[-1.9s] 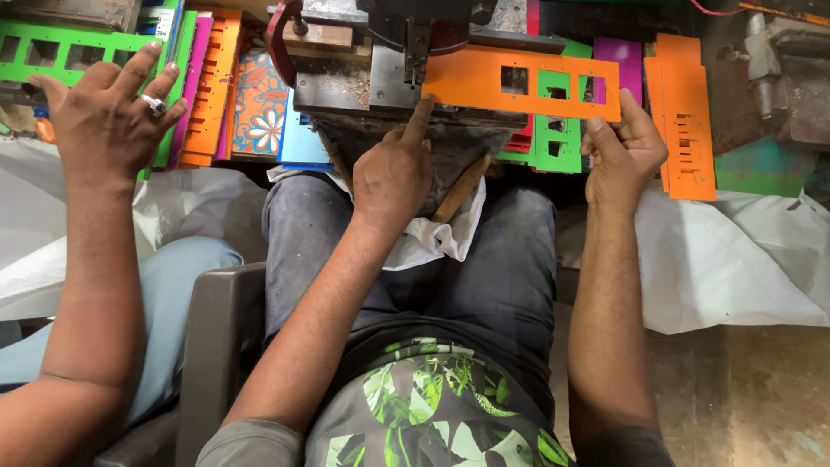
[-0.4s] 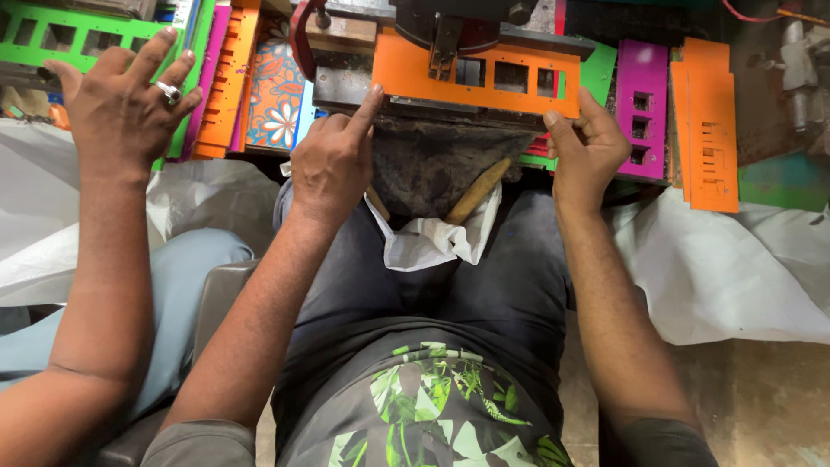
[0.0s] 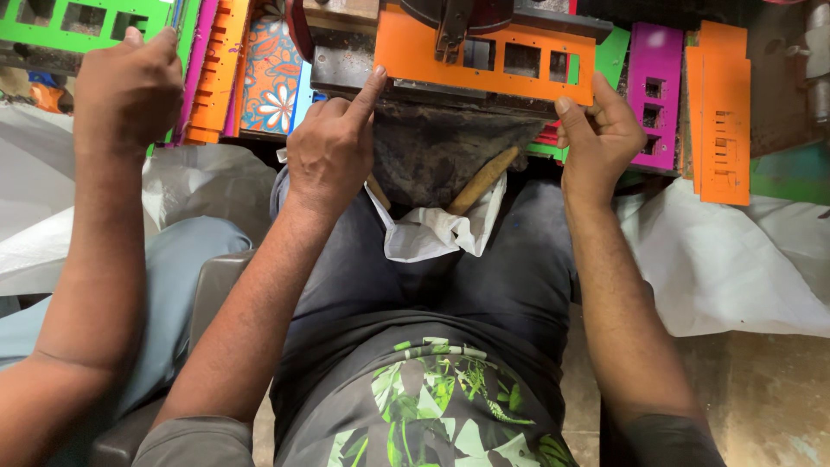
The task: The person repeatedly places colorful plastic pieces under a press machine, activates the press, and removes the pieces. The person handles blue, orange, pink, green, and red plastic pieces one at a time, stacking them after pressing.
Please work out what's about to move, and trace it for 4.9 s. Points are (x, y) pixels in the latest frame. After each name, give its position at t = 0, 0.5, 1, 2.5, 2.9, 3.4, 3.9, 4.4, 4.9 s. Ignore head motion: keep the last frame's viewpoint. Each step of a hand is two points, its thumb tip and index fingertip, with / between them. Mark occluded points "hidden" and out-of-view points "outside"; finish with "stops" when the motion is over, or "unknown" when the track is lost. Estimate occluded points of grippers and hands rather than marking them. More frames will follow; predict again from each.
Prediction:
orange plastic plate with square cutouts: (485, 56) (485, 56) (485, 55) (487, 57) (493, 57) (497, 58) (497, 56) (497, 63) (407, 202)
left hand: (367, 114)/(381, 67) (364, 113)/(380, 68) (363, 113)/(381, 68) (366, 113)/(380, 69) (370, 115)/(383, 70) (372, 57)/(356, 43) (388, 45)/(385, 56) (390, 55)/(386, 62) (303, 230)/(314, 230)
right hand: (562, 103)/(591, 71) (563, 102)/(593, 72) (563, 101)/(593, 71) (572, 96)/(591, 71) (574, 97)/(594, 72) (582, 96)/(600, 70) (585, 95)/(602, 69) (582, 103)/(599, 76) (523, 194)/(522, 173)

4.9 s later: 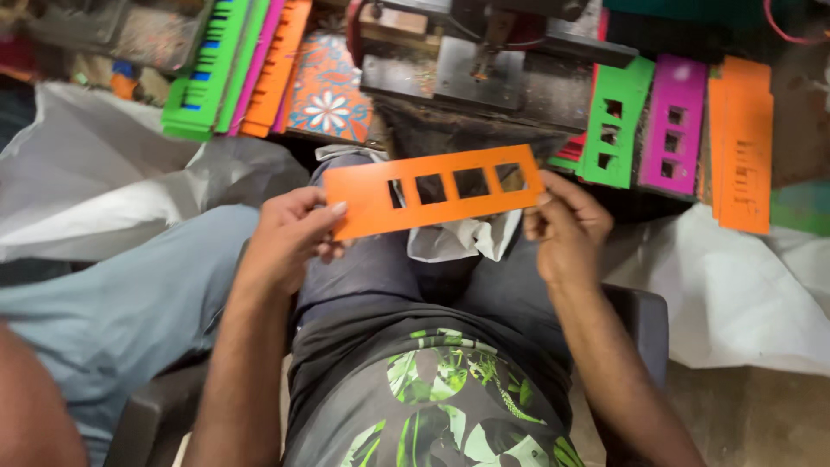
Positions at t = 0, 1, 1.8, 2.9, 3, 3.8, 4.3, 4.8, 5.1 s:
orange plastic plate with square cutouts: (433, 189) (350, 111) stops
orange plastic plate with square cutouts: (746, 158) (746, 158) (750, 158) (601, 115) (602, 111) (593, 90) (590, 89) (522, 72) (520, 72)
left hand: (337, 207)/(346, 211) (347, 132)/(340, 118) (343, 175)/(341, 185) (529, 113)/(542, 132) (535, 104)/(547, 121) (497, 144)/(503, 94) (489, 142)/(500, 95) (423, 117)/(433, 75) (419, 122)/(431, 75)
right hand: (542, 197)/(542, 178) outside (715, 214)/(756, 211) (688, 179)/(718, 143) (681, 163)/(700, 140) (666, 133)/(699, 107) (657, 133)/(692, 106) (590, 118)/(623, 91) (588, 115)/(622, 88)

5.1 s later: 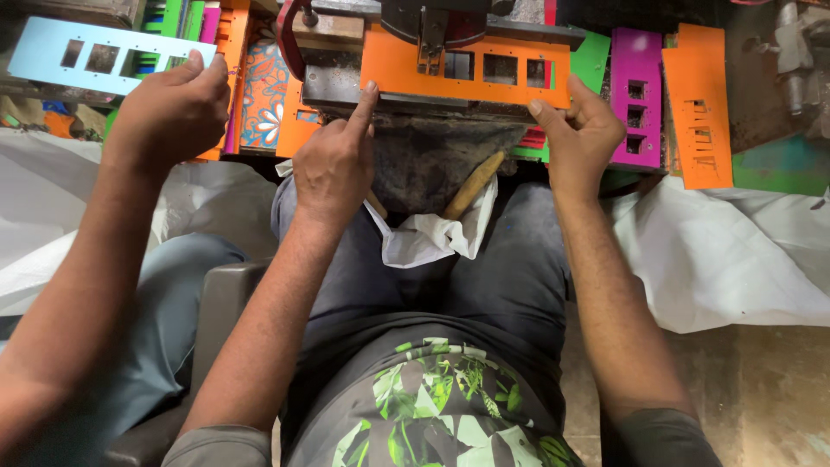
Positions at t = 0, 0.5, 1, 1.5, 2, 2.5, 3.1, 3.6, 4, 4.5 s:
left hand: (368, 130)/(372, 83) (375, 133)/(374, 82) (372, 129)/(372, 80) (369, 127)/(371, 78) (371, 130)/(370, 78) (369, 128)/(372, 78) (370, 127)/(373, 77) (369, 127)/(372, 78) (371, 126)/(373, 77) (358, 52)/(356, 60)
right hand: (537, 104)/(568, 74) (540, 104)/(570, 73) (538, 100)/(563, 72) (541, 99)/(568, 72) (542, 99)/(569, 69) (541, 97)/(570, 68) (541, 97)/(572, 68) (541, 96)/(571, 67) (545, 94)/(574, 63) (565, 83)/(578, 62)

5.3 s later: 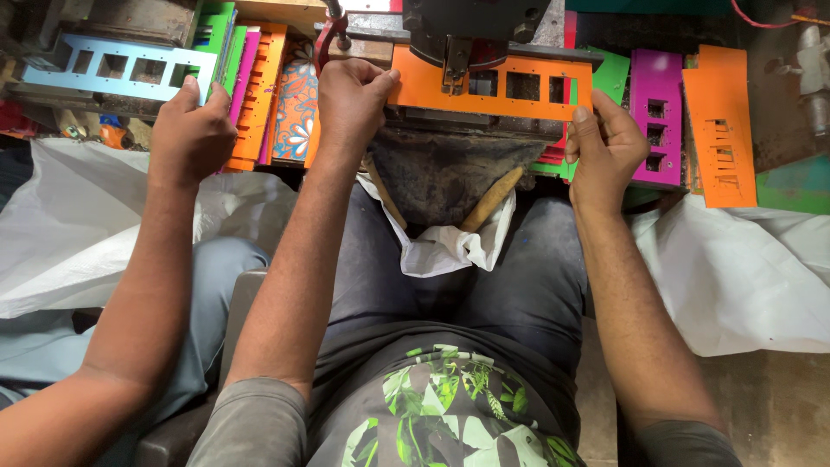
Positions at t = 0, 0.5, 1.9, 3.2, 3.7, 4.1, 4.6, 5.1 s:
orange plastic plate with square cutouts: (490, 83) (442, 215) (336, 147) stops
orange plastic plate with square cutouts: (721, 135) (721, 135) (727, 132) (564, 181) (565, 100) (560, 93) stops
left hand: (393, 70)/(389, 84) (356, 237)/(365, 242) (335, 161)/(342, 174) (495, 158)/(505, 157) (463, 166)/(456, 112) stops
right hand: (579, 110)/(589, 91) (549, 189)/(549, 170) (682, 192)/(709, 184) (642, 245)/(655, 204) (632, 146)/(656, 108) (637, 126)/(665, 97) (633, 129)/(658, 90) (630, 124)/(660, 90)

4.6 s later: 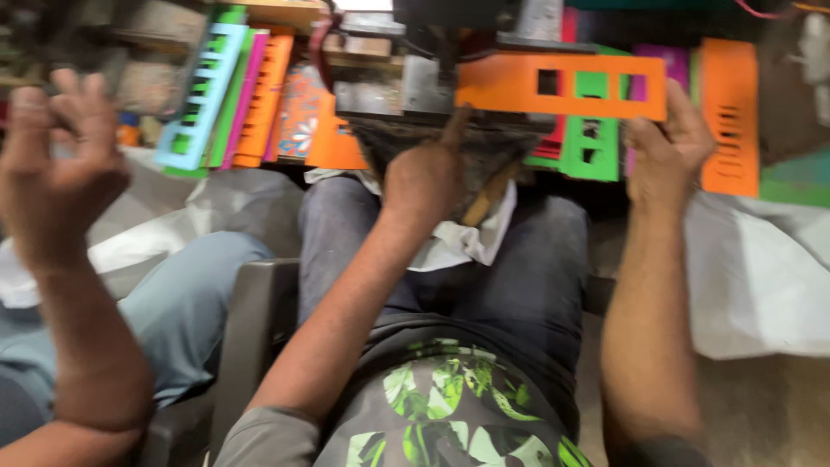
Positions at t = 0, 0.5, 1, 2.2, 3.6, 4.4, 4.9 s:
orange plastic plate with square cutouts: (560, 86) (555, 84) (512, 80) (487, 77) stops
left hand: (455, 157)/(458, 101) (457, 162)/(454, 101) (423, 151)/(417, 95) (401, 146)/(393, 94) (402, 146)/(394, 95) (400, 137)/(395, 96) (386, 91)/(377, 85)
right hand: (629, 117)/(655, 79) (626, 112)/(657, 78) (584, 115)/(611, 80) (555, 114)/(588, 80) stops

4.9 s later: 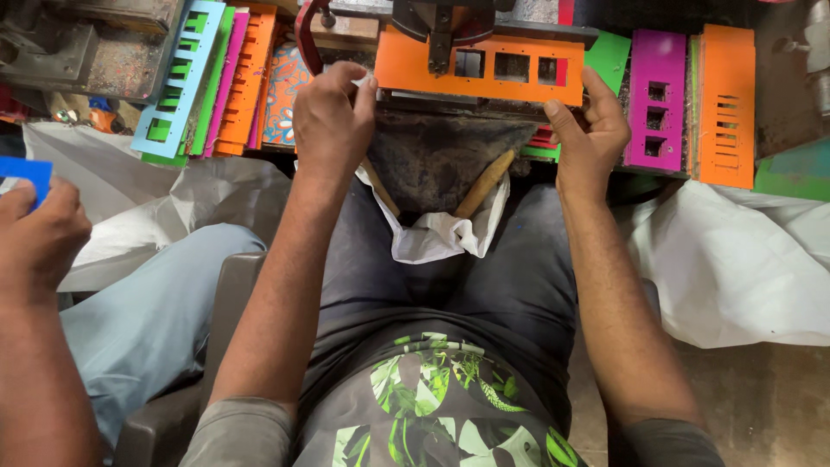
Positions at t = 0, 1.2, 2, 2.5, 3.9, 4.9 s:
orange plastic plate with square cutouts: (479, 66) (481, 63) (480, 75) (402, 196) (326, 132) (326, 132)
magenta plastic plate with square cutouts: (656, 100) (656, 100) (656, 100) (656, 100) (664, 100) (575, 176)
left hand: (371, 79)/(362, 72) (383, 51)/(381, 63) (378, 66)/(376, 80) (310, 226)/(312, 221) (323, 153)/(323, 166) (487, 165)/(503, 166)
right hand: (551, 104)/(583, 70) (560, 101)/(589, 65) (563, 111)/(586, 74) (506, 189)/(502, 168) (626, 162)/(674, 153) (673, 241)/(681, 197)

